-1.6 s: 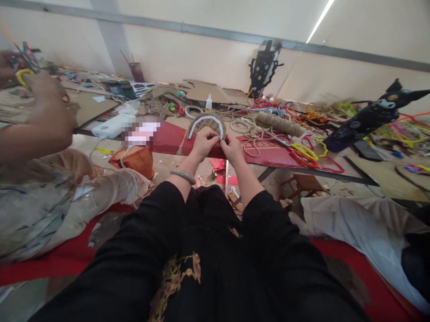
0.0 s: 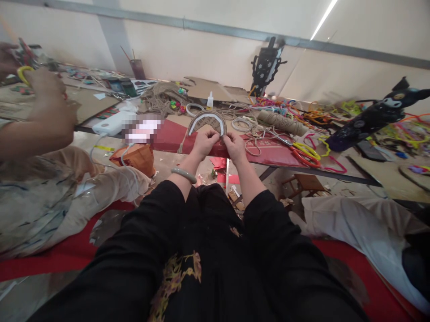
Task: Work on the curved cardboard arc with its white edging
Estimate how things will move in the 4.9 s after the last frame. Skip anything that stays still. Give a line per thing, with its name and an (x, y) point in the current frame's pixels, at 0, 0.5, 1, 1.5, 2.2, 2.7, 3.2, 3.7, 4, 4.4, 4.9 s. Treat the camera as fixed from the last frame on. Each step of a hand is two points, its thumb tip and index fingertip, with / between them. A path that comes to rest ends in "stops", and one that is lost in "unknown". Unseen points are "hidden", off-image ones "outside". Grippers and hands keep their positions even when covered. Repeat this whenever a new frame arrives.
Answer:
curved cardboard arc with white edging: (209, 115) (209, 114) (210, 114) (212, 112) (214, 111) (216, 108) (220, 104) (216, 107) (216, 106) (220, 104) (220, 103)

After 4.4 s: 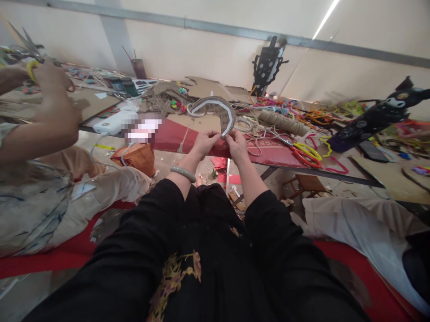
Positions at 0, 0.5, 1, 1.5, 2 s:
curved cardboard arc with white edging: (220, 104) (220, 103) (214, 105) (205, 112) (203, 116)

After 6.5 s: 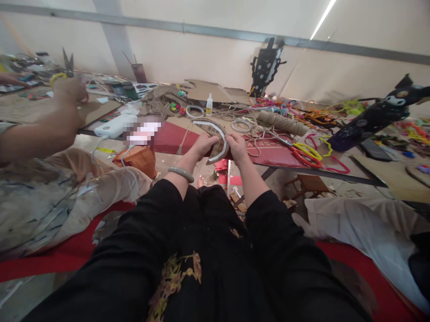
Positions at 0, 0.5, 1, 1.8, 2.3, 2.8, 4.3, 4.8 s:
curved cardboard arc with white edging: (222, 135) (224, 141) (224, 144) (225, 148) (224, 154) (224, 156) (223, 157) (222, 150)

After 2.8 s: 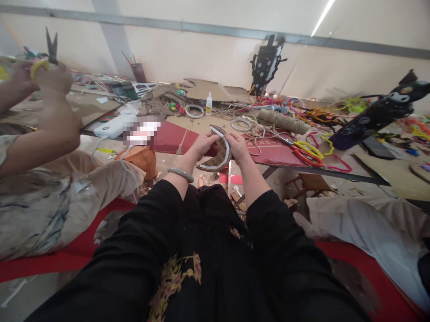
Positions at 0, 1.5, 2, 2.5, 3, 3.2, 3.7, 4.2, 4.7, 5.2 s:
curved cardboard arc with white edging: (224, 156) (223, 157) (222, 149) (220, 146) stops
left hand: (222, 137)/(220, 139) (220, 136)/(218, 135) (218, 135)/(216, 134) (216, 132)/(212, 132) (218, 134)/(214, 133) (218, 136)/(215, 133) (218, 136)/(215, 134) (219, 136)/(217, 136) (218, 137)/(216, 137) (225, 140)/(221, 141)

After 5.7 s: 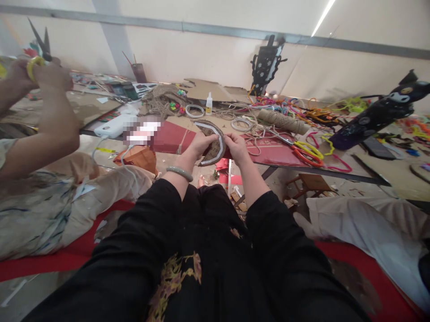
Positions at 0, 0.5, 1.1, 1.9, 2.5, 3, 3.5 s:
curved cardboard arc with white edging: (221, 140) (220, 139) (221, 138) (220, 133) (220, 131) stops

